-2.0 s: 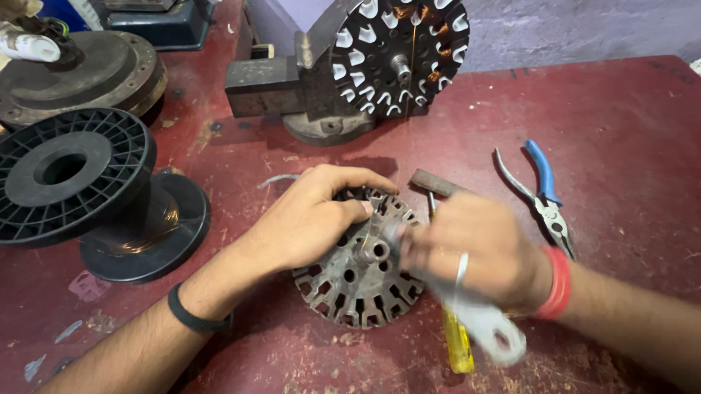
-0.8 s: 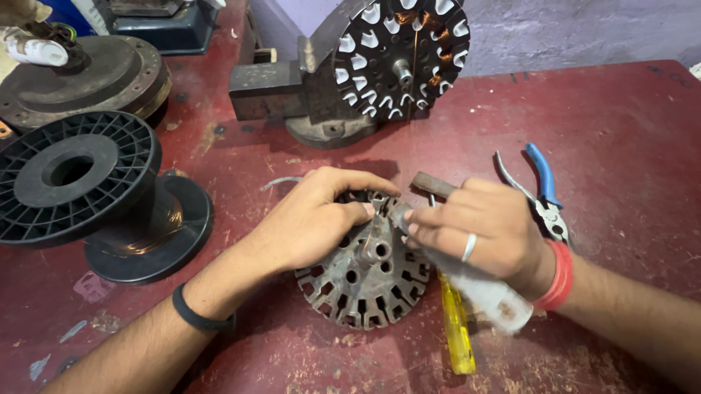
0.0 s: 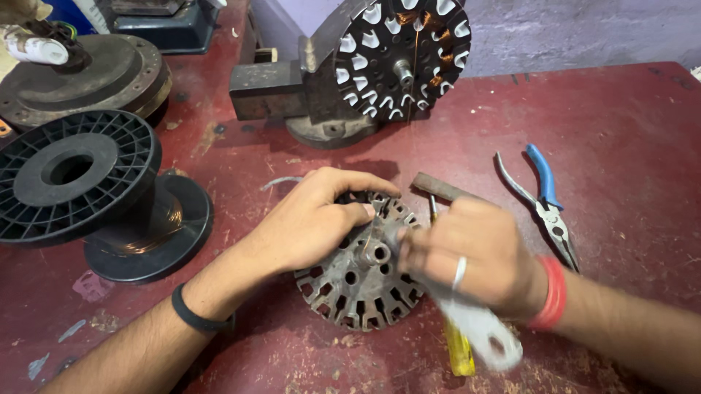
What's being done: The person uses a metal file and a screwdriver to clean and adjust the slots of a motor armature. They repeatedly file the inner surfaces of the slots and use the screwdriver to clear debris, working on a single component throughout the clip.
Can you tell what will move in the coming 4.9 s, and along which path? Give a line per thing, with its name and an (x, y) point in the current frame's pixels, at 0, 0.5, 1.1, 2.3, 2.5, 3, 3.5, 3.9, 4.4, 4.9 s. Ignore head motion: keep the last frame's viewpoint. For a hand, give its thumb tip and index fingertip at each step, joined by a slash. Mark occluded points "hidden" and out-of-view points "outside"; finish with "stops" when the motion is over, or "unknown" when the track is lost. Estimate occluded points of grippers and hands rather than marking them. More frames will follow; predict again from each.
flat serrated metal blade: (460, 308) (441, 316) (417, 326) (442, 161) (450, 159) (451, 159) (449, 160) (451, 157) (446, 162) (452, 167)
right hand: (402, 254)/(417, 251) (402, 258)/(416, 253) (398, 261)/(411, 262) (412, 197)/(411, 215) (414, 190)/(417, 212) (412, 193)/(413, 211) (411, 194)/(408, 210) (410, 196)/(403, 208) (407, 198)/(402, 212) (409, 201)/(407, 213)

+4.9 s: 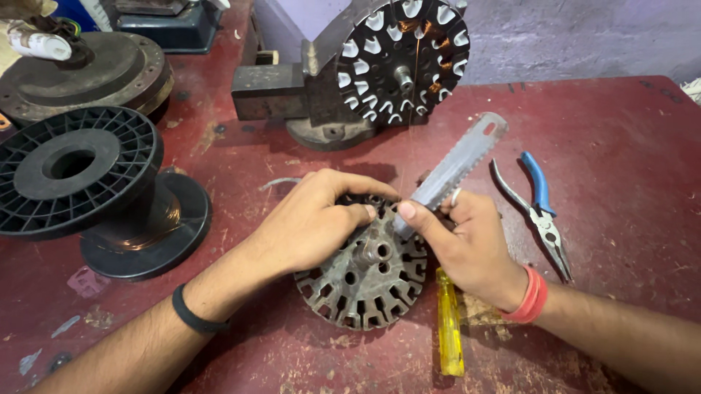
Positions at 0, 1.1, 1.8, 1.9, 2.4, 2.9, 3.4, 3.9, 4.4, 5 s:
flat serrated metal blade: (451, 172) (458, 165) (464, 163) stops
right hand: (409, 204)/(406, 216) (422, 199)/(418, 206) (419, 201)/(421, 215) (420, 201)/(421, 218) (418, 202)/(417, 219) (419, 201)/(421, 220) stops

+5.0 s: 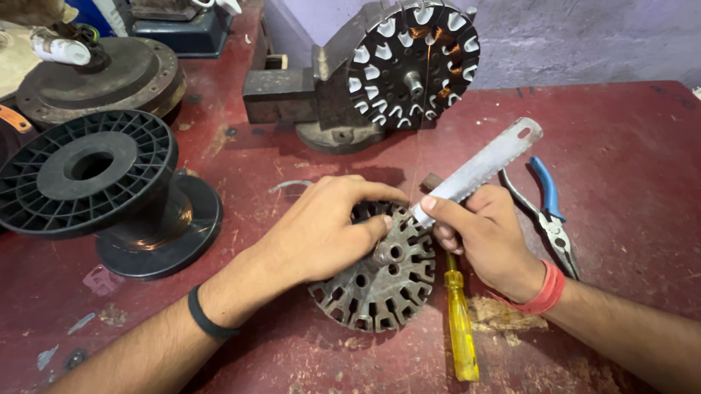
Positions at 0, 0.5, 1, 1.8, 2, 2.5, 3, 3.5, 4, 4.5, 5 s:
flat serrated metal blade: (478, 171) (473, 171) (472, 168) (470, 172) (473, 169) (485, 274) (462, 285) (460, 275) (536, 187) (465, 154) (458, 156)
left hand: (382, 226)/(401, 199) (383, 225)/(402, 198) (385, 225)/(402, 198) (385, 224)/(402, 197) (383, 225)/(400, 199) (389, 222)/(392, 195) (378, 214)/(390, 197) (381, 214)/(389, 198) (377, 219)/(391, 202) (389, 223)/(397, 183) (394, 229)/(398, 196)
right hand: (430, 201)/(428, 221) (424, 205)/(424, 224) (423, 204)/(421, 221) (422, 207)/(421, 223) (421, 205)/(420, 224) (428, 248)/(412, 227) (422, 253)/(401, 229) (425, 250)/(405, 226) (464, 193)/(450, 191) (434, 188)/(426, 198) (417, 205)/(417, 201)

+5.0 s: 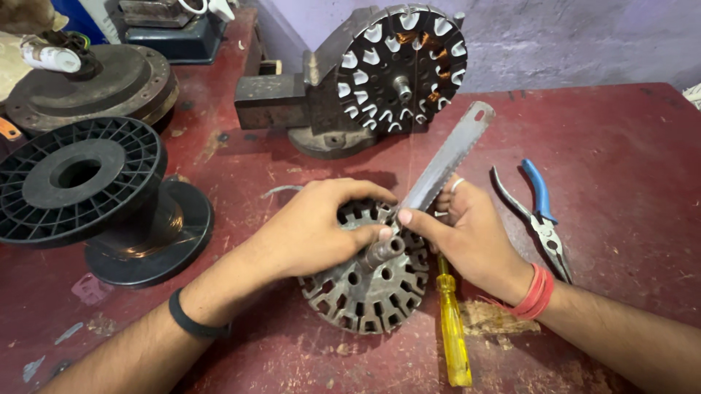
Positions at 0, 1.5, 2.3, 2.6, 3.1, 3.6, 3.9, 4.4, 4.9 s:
flat serrated metal blade: (447, 162) (454, 158) (450, 167) (448, 168) (472, 151) (464, 152) (462, 154) (463, 163) (454, 168)
left hand: (384, 234)/(389, 202) (382, 238)/(391, 206) (382, 236)/(390, 204) (382, 237)/(391, 205) (384, 240)/(392, 206) (383, 241)/(394, 199) (383, 239)/(403, 212) (388, 237)/(392, 205) (390, 236)/(396, 206)
right hand: (408, 211)/(408, 206) (413, 212)/(408, 216) (408, 214)/(405, 217) (406, 212)/(404, 215) (430, 188)/(423, 196) (430, 191)/(424, 200) (421, 201)/(414, 206) (417, 207)/(411, 212) (411, 213)/(407, 218)

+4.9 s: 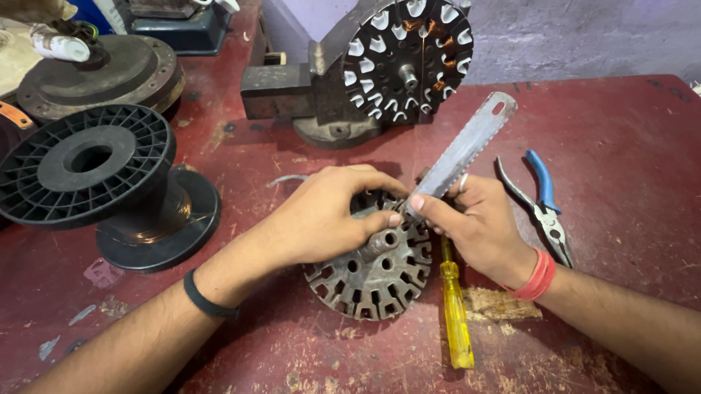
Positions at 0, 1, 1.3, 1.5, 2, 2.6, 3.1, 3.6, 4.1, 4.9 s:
flat serrated metal blade: (461, 153) (460, 155) (459, 154) (458, 159) (458, 164) (460, 154) (461, 157) (460, 155) (459, 156) (510, 144)
left hand: (398, 220)/(404, 191) (398, 219)/(403, 191) (397, 218)/(403, 192) (400, 218)/(406, 191) (399, 218)/(405, 193) (391, 213)/(401, 191) (379, 200)/(397, 187) stops
right hand: (418, 199)/(414, 204) (416, 201)/(413, 206) (415, 202)/(414, 208) (413, 205)/(411, 210) (412, 207)/(407, 207) (411, 207)/(407, 211) (417, 209)/(411, 213) (412, 211)/(404, 214) (412, 210)/(405, 215) (444, 189)/(437, 196)

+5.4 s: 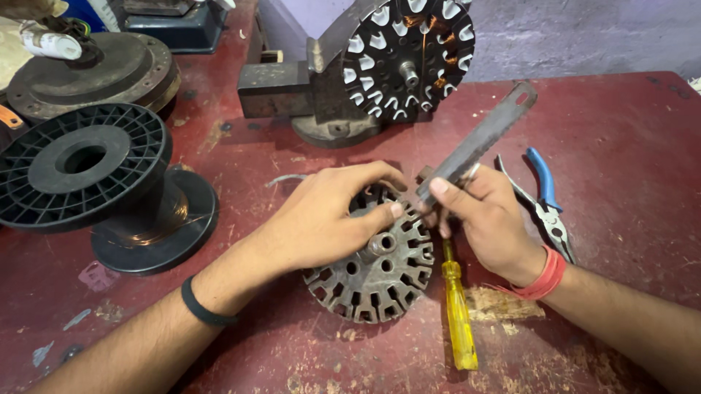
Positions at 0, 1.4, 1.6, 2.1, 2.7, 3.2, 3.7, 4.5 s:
flat serrated metal blade: (476, 144) (441, 129) (438, 133) (436, 137) (434, 139) (393, 171) (403, 141) (419, 160)
left hand: (395, 212)/(400, 185) (387, 226)/(390, 182) (305, 194)/(337, 185) (357, 157)/(363, 162) (379, 178)/(384, 163) (362, 182)/(379, 179) (359, 165)/(361, 163) (376, 128)/(422, 96)
right hand: (440, 183)/(429, 194) (429, 190)/(417, 189) (429, 191)/(419, 190) (427, 195)/(419, 194) (426, 195)/(416, 195) (419, 218)/(403, 213) (421, 198)/(400, 196) (431, 188)/(408, 183)

